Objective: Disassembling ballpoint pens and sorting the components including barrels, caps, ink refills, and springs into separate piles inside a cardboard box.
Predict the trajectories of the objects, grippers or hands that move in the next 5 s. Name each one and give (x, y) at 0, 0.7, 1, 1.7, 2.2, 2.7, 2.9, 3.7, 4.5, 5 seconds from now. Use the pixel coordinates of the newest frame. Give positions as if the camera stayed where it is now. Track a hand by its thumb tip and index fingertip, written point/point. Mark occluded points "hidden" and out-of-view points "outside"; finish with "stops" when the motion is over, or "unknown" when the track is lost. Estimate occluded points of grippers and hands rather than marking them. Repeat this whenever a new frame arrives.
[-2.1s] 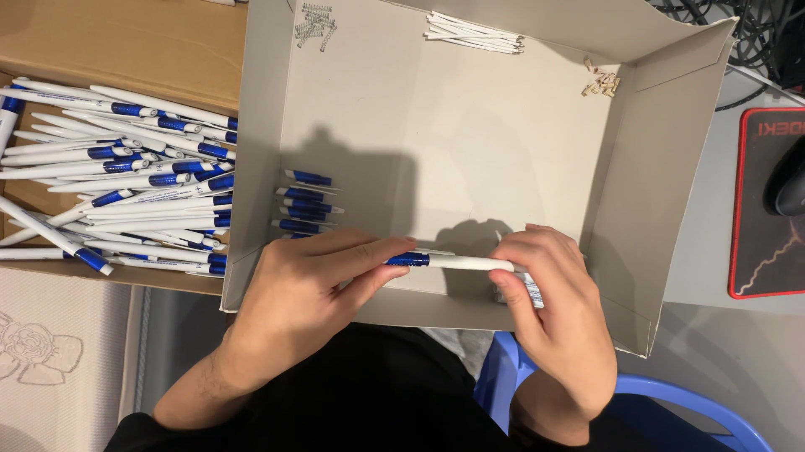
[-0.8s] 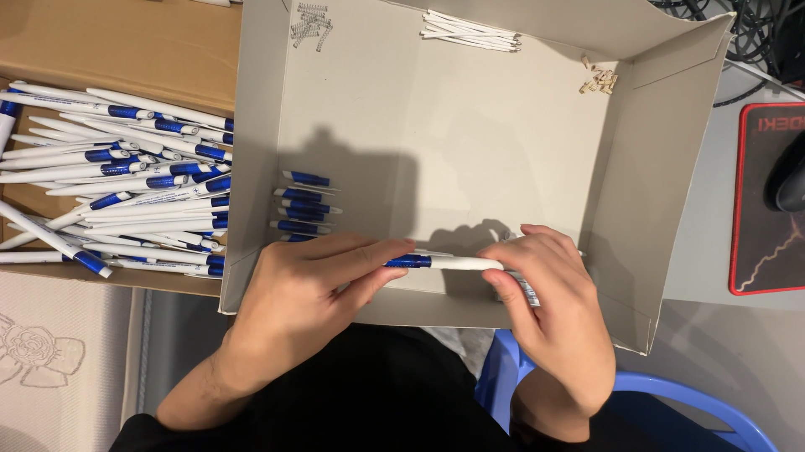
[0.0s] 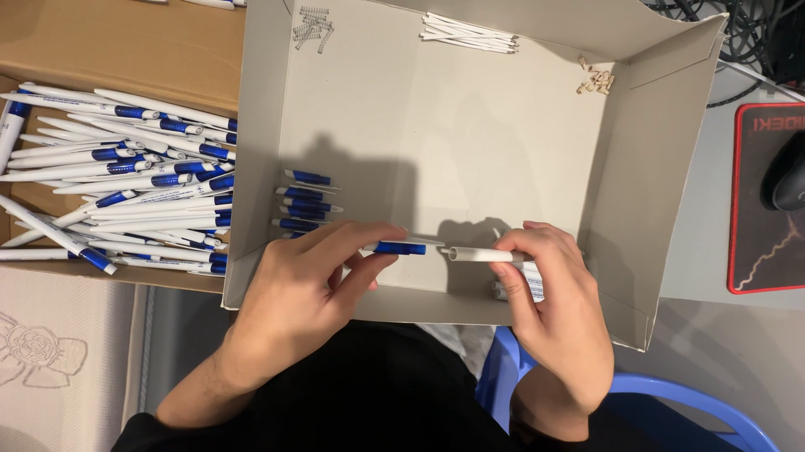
blue pen cap with white clip: (398, 247) (383, 270) (383, 292) (351, 242) hidden hidden hidden hidden hidden hidden
white pen barrel: (498, 255) (497, 254) (498, 257) (497, 261) (492, 260) (488, 260) (486, 260) (482, 280) (508, 276) (536, 270)
left hand: (389, 262)/(398, 237) (376, 271)/(374, 259) (369, 285)/(374, 279) (347, 243)/(352, 236) (267, 207)/(270, 230) (260, 235)/(270, 272) (261, 238)/(275, 277) (421, 314)/(434, 276) (403, 288)/(406, 285) (357, 277)/(360, 280)
right hand: (503, 262)/(501, 254) (500, 260)/(499, 254) (499, 264)/(498, 258) (500, 267)/(497, 261) (494, 268)/(494, 260) (492, 268)/(491, 262) (491, 268)/(490, 263) (505, 278)/(484, 266) (528, 265)/(515, 263) (559, 267)/(554, 263)

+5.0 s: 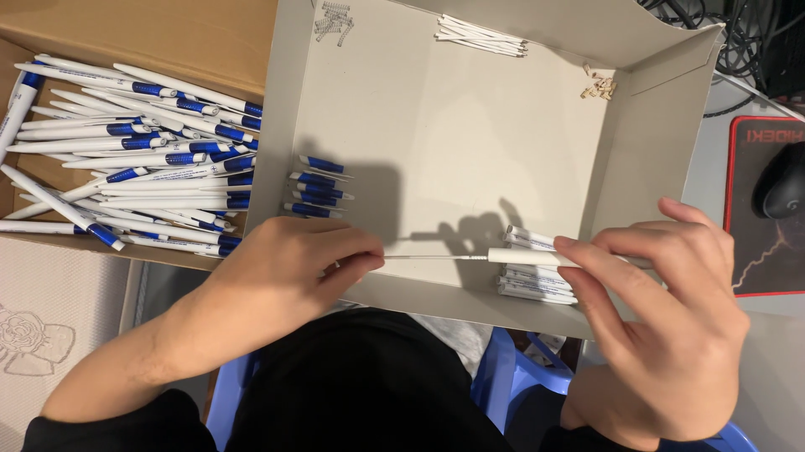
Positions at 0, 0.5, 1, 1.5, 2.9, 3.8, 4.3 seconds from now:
white pen barrel: (548, 257) (602, 251) (548, 264) (535, 269) hidden hidden hidden
thin white ink refill: (435, 257) (407, 238) (409, 236) (405, 236) (408, 226) hidden hidden
small metal spring: hidden (455, 236) (451, 234) (449, 235) hidden (501, 262) hidden
left hand: (373, 259)/(375, 263) (342, 242)/(339, 252) (343, 232)/(340, 245) (343, 234)/(339, 241) (370, 209)/(350, 237) (469, 88)/(474, 103) (480, 273)/(488, 259)
right hand: (571, 254)/(567, 250) (624, 251)/(623, 236) (561, 268)/(558, 262) (553, 283)/(564, 285) (541, 276)/(549, 284) (517, 266)/(521, 272) (511, 270)/(522, 277)

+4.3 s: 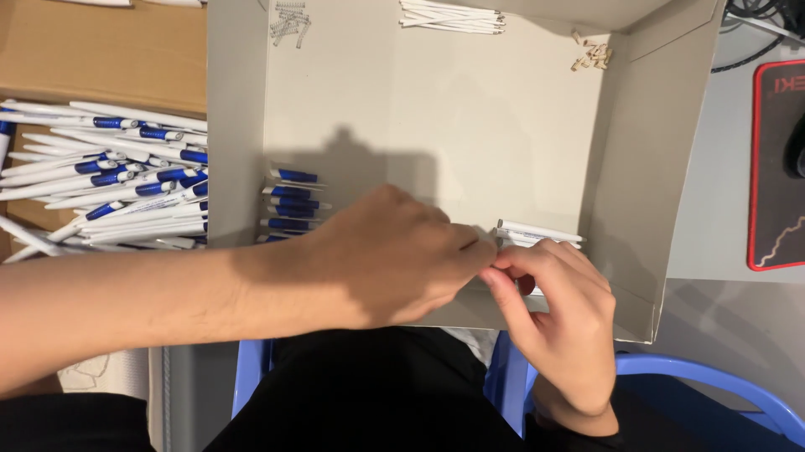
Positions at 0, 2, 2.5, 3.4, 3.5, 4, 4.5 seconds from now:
blue pen cap with white clip: hidden hidden (47, 60) (405, 251) (403, 248) (395, 242) (402, 255)
white pen barrel: hidden hidden (139, 19) (470, 250) (468, 247) (464, 246) (468, 254)
right hand: (488, 265)/(499, 272) (477, 262)/(477, 271) (489, 259)/(486, 266) (503, 251)/(495, 238) (489, 252)/(487, 236) (495, 249)/(480, 237) (489, 255)/(484, 258)

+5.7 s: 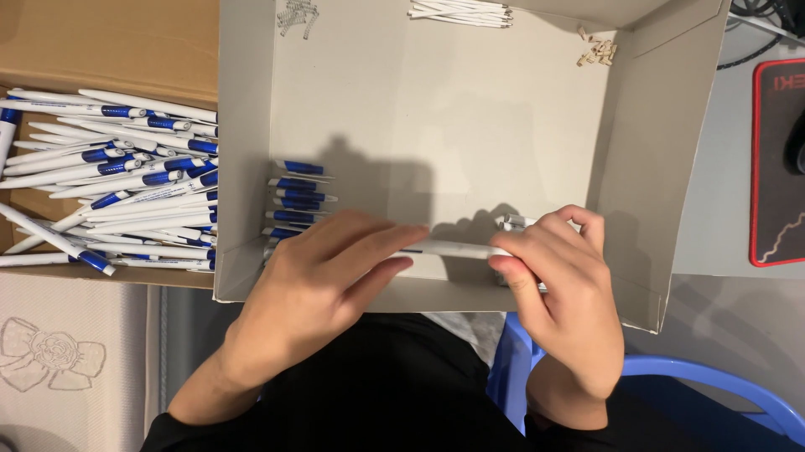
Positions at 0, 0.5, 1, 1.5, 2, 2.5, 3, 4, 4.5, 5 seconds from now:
left hand: (404, 262)/(422, 232) (400, 256)/(410, 233) (403, 259)/(413, 233) (405, 262)/(413, 233) (405, 260)/(413, 231) (405, 261)/(415, 233) (405, 260)/(415, 231) (405, 262)/(414, 235) (405, 255)/(384, 269) (394, 249)/(400, 226)
right hand: (502, 250)/(496, 264) (514, 246)/(503, 253) (509, 243)/(502, 254) (508, 251)/(491, 242) (498, 249)/(493, 229) (493, 253)/(487, 222) (493, 248)/(479, 243) (489, 246)/(486, 243) (490, 242)/(488, 241) (498, 239)/(496, 241)

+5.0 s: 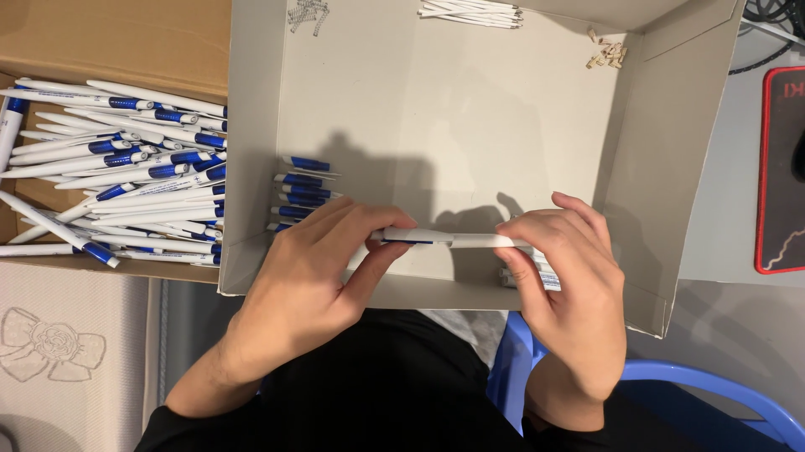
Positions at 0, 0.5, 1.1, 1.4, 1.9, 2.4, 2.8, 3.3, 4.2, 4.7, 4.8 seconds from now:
blue pen cap with white clip: (405, 237) (401, 252) (356, 241) (349, 216) (342, 221) (344, 220) (386, 234) (412, 253) (394, 237) (312, 205) (307, 202)
white pen barrel: (496, 240) (498, 235) (492, 237) (489, 245) (472, 227) (450, 186) (454, 192) stops
left hand: (401, 247)/(407, 223) (388, 253)/(400, 239) (351, 240)/(367, 224) (339, 226)/(352, 206) (335, 235)/(342, 211) (336, 236)/(343, 212) (351, 231)/(363, 221) (389, 260)/(408, 238) (370, 252)/(368, 243) (280, 207)/(309, 183) (283, 210)/(302, 183)
right hand: (505, 239)/(503, 241) (508, 241)/(508, 239) (499, 242)/(498, 239) (497, 251)/(496, 248) (489, 241)/(481, 224) (467, 188)/(470, 171) (447, 251)/(396, 219) (425, 268)/(390, 268) (427, 253)/(395, 258) (610, 49)/(613, 55) (600, 54)/(624, 55)

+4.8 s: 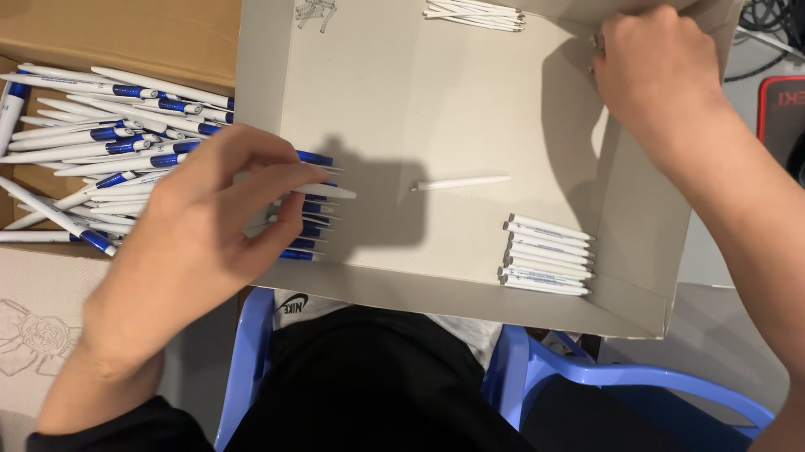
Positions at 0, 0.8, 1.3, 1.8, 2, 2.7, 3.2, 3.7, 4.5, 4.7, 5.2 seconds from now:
white pen barrel: (463, 182) (459, 185) (449, 212) (480, 242) (495, 239) (657, 214) (561, 260) (548, 257) hidden hidden hidden
thin white ink refill: hidden hidden hidden (424, 235) (429, 233) (429, 238) (410, 223) (418, 231) (440, 253) (421, 244) (407, 235)
small metal spring: hidden hidden hidden hidden hidden (462, 235) (443, 219) (451, 231) (483, 253) (442, 178) (365, 37)
left hand: (293, 199)/(313, 172) (259, 205)/(263, 246) (410, 258)/(430, 194) (407, 244)/(428, 248) (402, 244)/(419, 251) (385, 248)/(400, 253) (363, 232)/(383, 235) (367, 238)/(381, 244) (383, 259)/(396, 254) (347, 245)/(362, 251) (333, 237)/(348, 240)
right hand: (603, 58)/(627, 61) (486, 181)/(491, 167) (500, 195)/(507, 187) (532, 210)/(533, 191) (568, 195)/(564, 188) (716, 215)/(707, 182) (583, 275)/(587, 265) (578, 284)/(598, 286) (508, 265)/(504, 265) (529, 233)/(513, 238) (385, 51)/(381, 68)

